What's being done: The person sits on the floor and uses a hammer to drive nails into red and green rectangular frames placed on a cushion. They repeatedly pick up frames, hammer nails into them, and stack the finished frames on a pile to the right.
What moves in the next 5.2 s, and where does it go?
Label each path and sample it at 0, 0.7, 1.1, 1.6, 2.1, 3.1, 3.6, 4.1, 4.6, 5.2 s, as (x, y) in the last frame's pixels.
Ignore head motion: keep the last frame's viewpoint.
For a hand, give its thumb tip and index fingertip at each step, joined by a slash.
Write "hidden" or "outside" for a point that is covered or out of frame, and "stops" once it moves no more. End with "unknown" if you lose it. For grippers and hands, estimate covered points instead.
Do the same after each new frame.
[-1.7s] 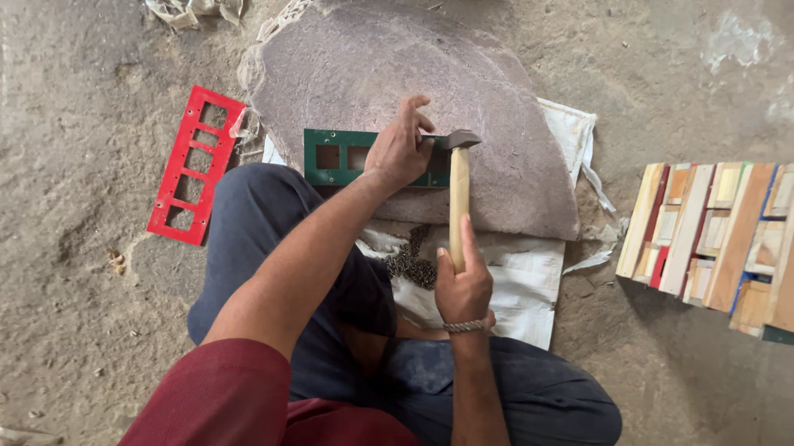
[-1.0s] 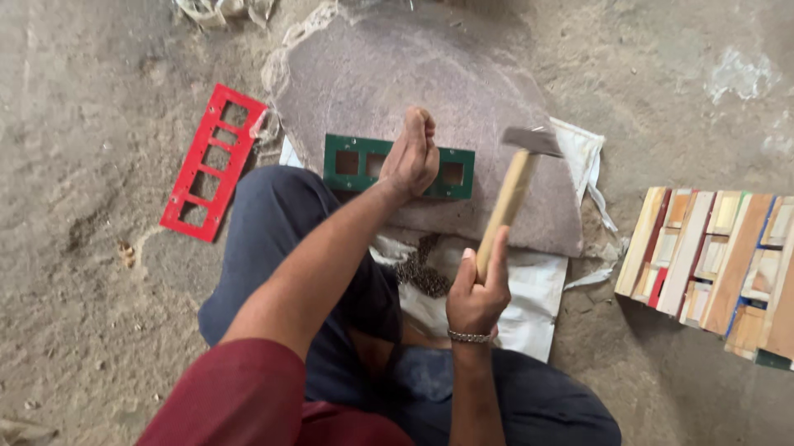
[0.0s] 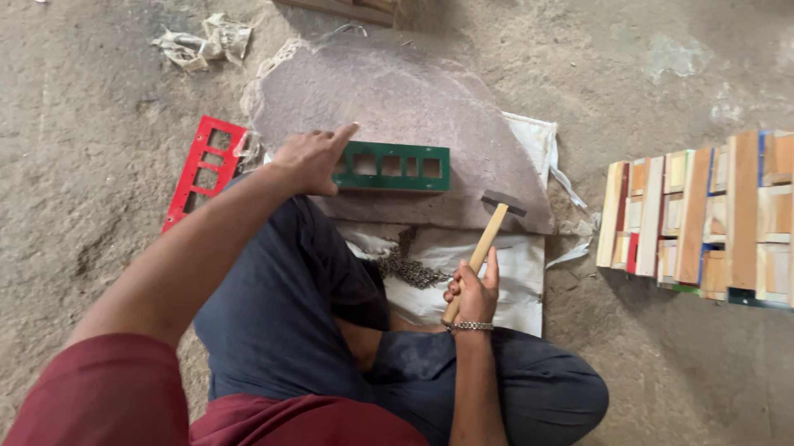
wooden-handled hammer: (486, 242) (513, 225) (443, 188) (448, 199) (490, 213) (480, 238) (479, 242) (479, 245) (456, 217) (407, 175)
wooden box with green faceplate: (385, 166) (444, 173) (443, 194) (446, 183) (430, 167) (414, 160) stops
left hand: (332, 191)/(354, 123) (392, 185)/(399, 144) (383, 187)/(397, 131) (391, 187)/(390, 119) (390, 175)/(362, 107) (418, 273)/(415, 271) (368, 133)/(372, 125) (369, 139)/(377, 134) (376, 141)/(383, 138) (376, 143)/(369, 111)
right hand: (464, 263)/(493, 245) (469, 270)/(509, 249) (427, 265)/(449, 227) (425, 268)/(449, 237) (462, 265)/(496, 234) (462, 257)/(480, 237) (460, 259)/(484, 240) (459, 261)/(487, 242) (436, 267)/(465, 235) (402, 229)/(417, 191)

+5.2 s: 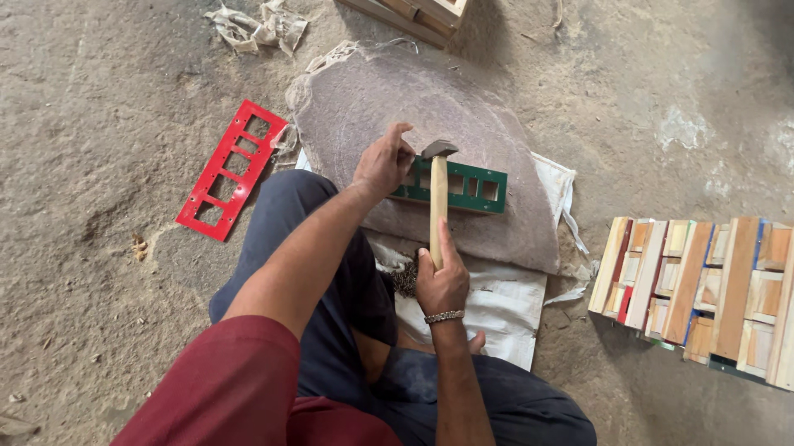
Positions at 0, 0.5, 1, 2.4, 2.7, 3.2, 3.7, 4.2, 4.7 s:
wooden-handled hammer: (438, 198) (438, 199) (435, 200) (654, 369) (464, 190) (505, 169) (475, 223) (474, 279) (462, 254)
wooden box with green faceplate: (447, 185) (447, 185) (447, 185) (445, 183) (445, 183) (441, 183) (444, 182) (452, 192) (565, 201)
left hand: (407, 159)/(408, 128) (410, 158)/(407, 126) (408, 159)/(405, 124) (397, 146)/(396, 125) (398, 142)/(399, 126) (394, 147)/(392, 127) (396, 148)/(397, 134) (403, 210)/(414, 179) (501, 218)/(500, 192)
right hand: (423, 250)/(444, 216) (424, 252)/(446, 217) (422, 253)/(444, 218) (534, 296)/(579, 303) (434, 248)/(461, 223) (447, 241)/(483, 224) (448, 276)/(476, 252) (454, 287)/(482, 279) (437, 262)/(463, 259)

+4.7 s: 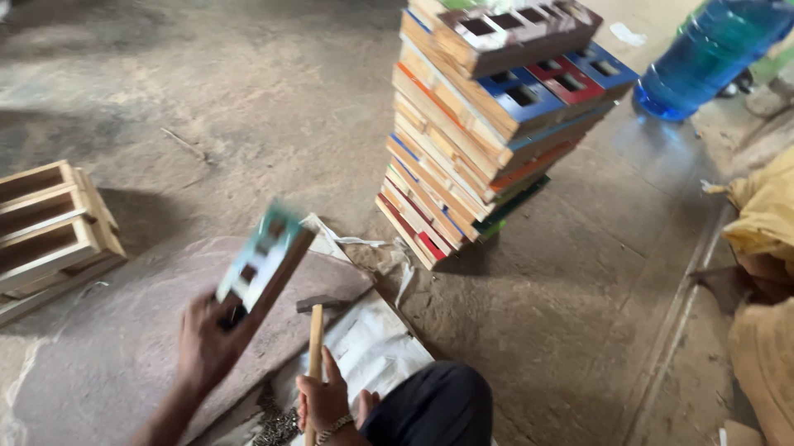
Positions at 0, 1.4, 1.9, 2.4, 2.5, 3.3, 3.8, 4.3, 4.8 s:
wooden-handled hammer: (315, 347) (310, 355) (315, 344) (305, 346) (305, 358) (297, 366) (223, 331) (239, 348) (300, 381)
open rectangular wooden box: hidden outside outside outside outside (135, 380) (141, 385) (145, 384) (151, 380)
left hand: (264, 315)/(249, 298) (214, 352)/(222, 330) outside (35, 317)/(27, 315) (95, 337)/(89, 333) (160, 375)/(152, 358) (166, 381)/(158, 351) (175, 376)/(166, 346) (110, 430)/(100, 406)
right hand: (300, 379)/(325, 346) (308, 380)/(324, 346) (324, 380)/(338, 348) (314, 386)/(332, 354) (310, 386)/(328, 354) (303, 389)/(314, 354) (282, 381)/(282, 337) (283, 399)/(282, 352) (307, 411)/(322, 364)

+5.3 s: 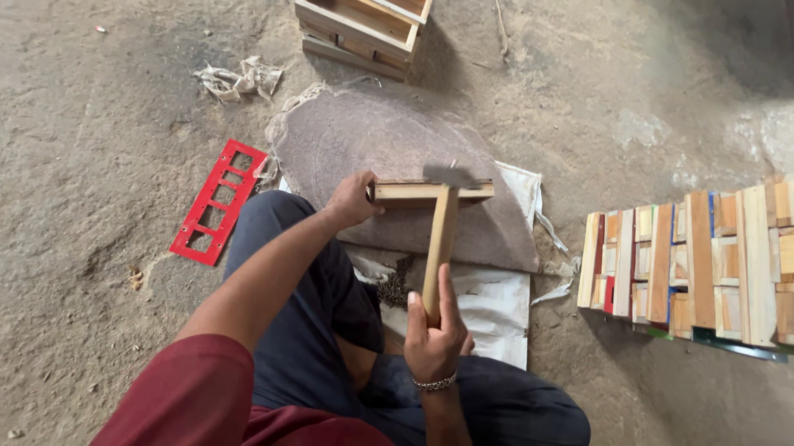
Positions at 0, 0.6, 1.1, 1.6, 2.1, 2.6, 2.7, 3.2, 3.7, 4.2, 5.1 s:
wooden-handled hammer: (442, 235) (433, 238) (458, 268) (457, 269) (454, 274) (445, 290) (445, 290) (445, 290) (445, 290) (445, 290) (454, 278)
red faceplate with cutouts: (218, 202) (218, 202) (219, 201) (207, 185) (390, 165) (400, 190) (399, 191) (387, 195) stops
open rectangular wooden box: (431, 195) (432, 195) (400, 192) (400, 192) (400, 192) (400, 192) (400, 192) (386, 198) stops
left hand: (382, 210)/(374, 187) (389, 214)/(379, 201) (250, 187)/(216, 178) (194, 182)/(189, 173) (382, 147)/(374, 147) (359, 182)/(340, 154) (351, 191)/(326, 181) (345, 205)/(332, 165) (324, 200)/(340, 169) (341, 214)/(324, 168) (384, 276)/(388, 267)
right hand: (415, 300)/(446, 271) (417, 290)/(447, 260) (443, 280)/(465, 261) (437, 283)/(463, 268) (425, 290)/(458, 278) (444, 244)/(487, 219) (445, 224)/(486, 193) (422, 242)/(463, 206) (437, 236)/(434, 183) (424, 240)/(462, 191) (427, 314)/(459, 293)

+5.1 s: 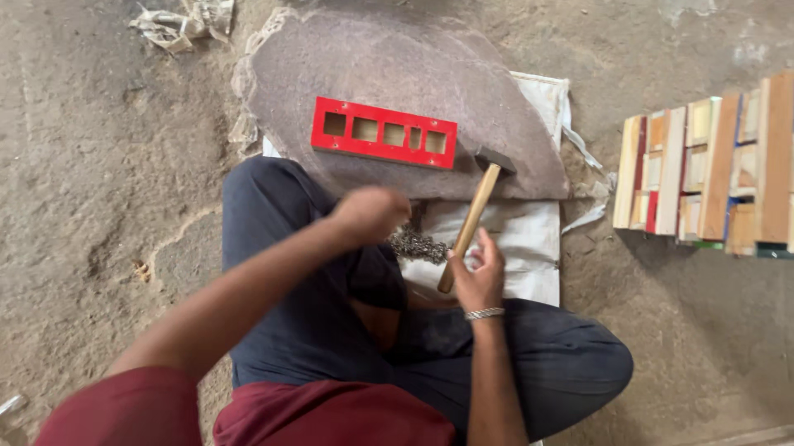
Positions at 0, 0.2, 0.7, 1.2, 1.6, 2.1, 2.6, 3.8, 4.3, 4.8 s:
wooden-handled hammer: (475, 213) (477, 205) (476, 205) (472, 213) (472, 209) (478, 205) (480, 203) (462, 164) (644, 78) (496, 138)
left hand: (399, 221)/(401, 211) (414, 244)/(413, 237) (422, 239)/(422, 236) (412, 134)/(414, 131) (424, 120)/(429, 114) (429, 131)/(431, 128) (430, 130)/(434, 127) (431, 129)/(433, 96) (420, 125)/(426, 91) (420, 129)/(426, 95)
right hand: (449, 253)/(482, 227) (440, 251)/(484, 225) (444, 243)/(483, 224) (438, 243)/(473, 222) (433, 247)/(469, 226) (467, 226)/(457, 222) (456, 239)/(479, 218) (452, 219)/(473, 186) (537, 201)/(590, 170) (469, 209)/(498, 180)

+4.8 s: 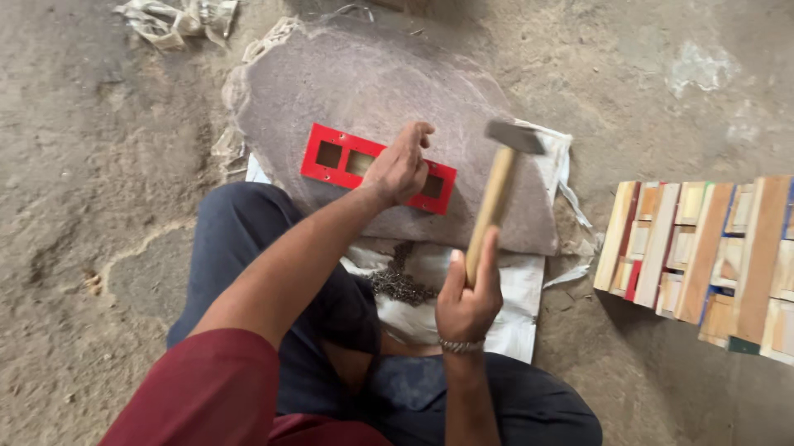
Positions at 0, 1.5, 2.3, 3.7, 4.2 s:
wooden-handled hammer: (494, 198) (469, 262) (471, 261) (474, 267) (483, 266)
red faceplate with cutouts: (378, 168) (383, 173) (419, 183) stops
open rectangular wooden box: (378, 173) (383, 178) (418, 189) stops
left hand: (417, 163)/(427, 131) (310, 168)/(351, 109) (395, 268)/(400, 260) (370, 130)/(379, 127) (382, 142)/(385, 138)
right hand: (456, 259)/(489, 236) (450, 272)/(471, 252) (452, 269)/(476, 251) (451, 277)/(478, 257) (451, 283)/(493, 266)

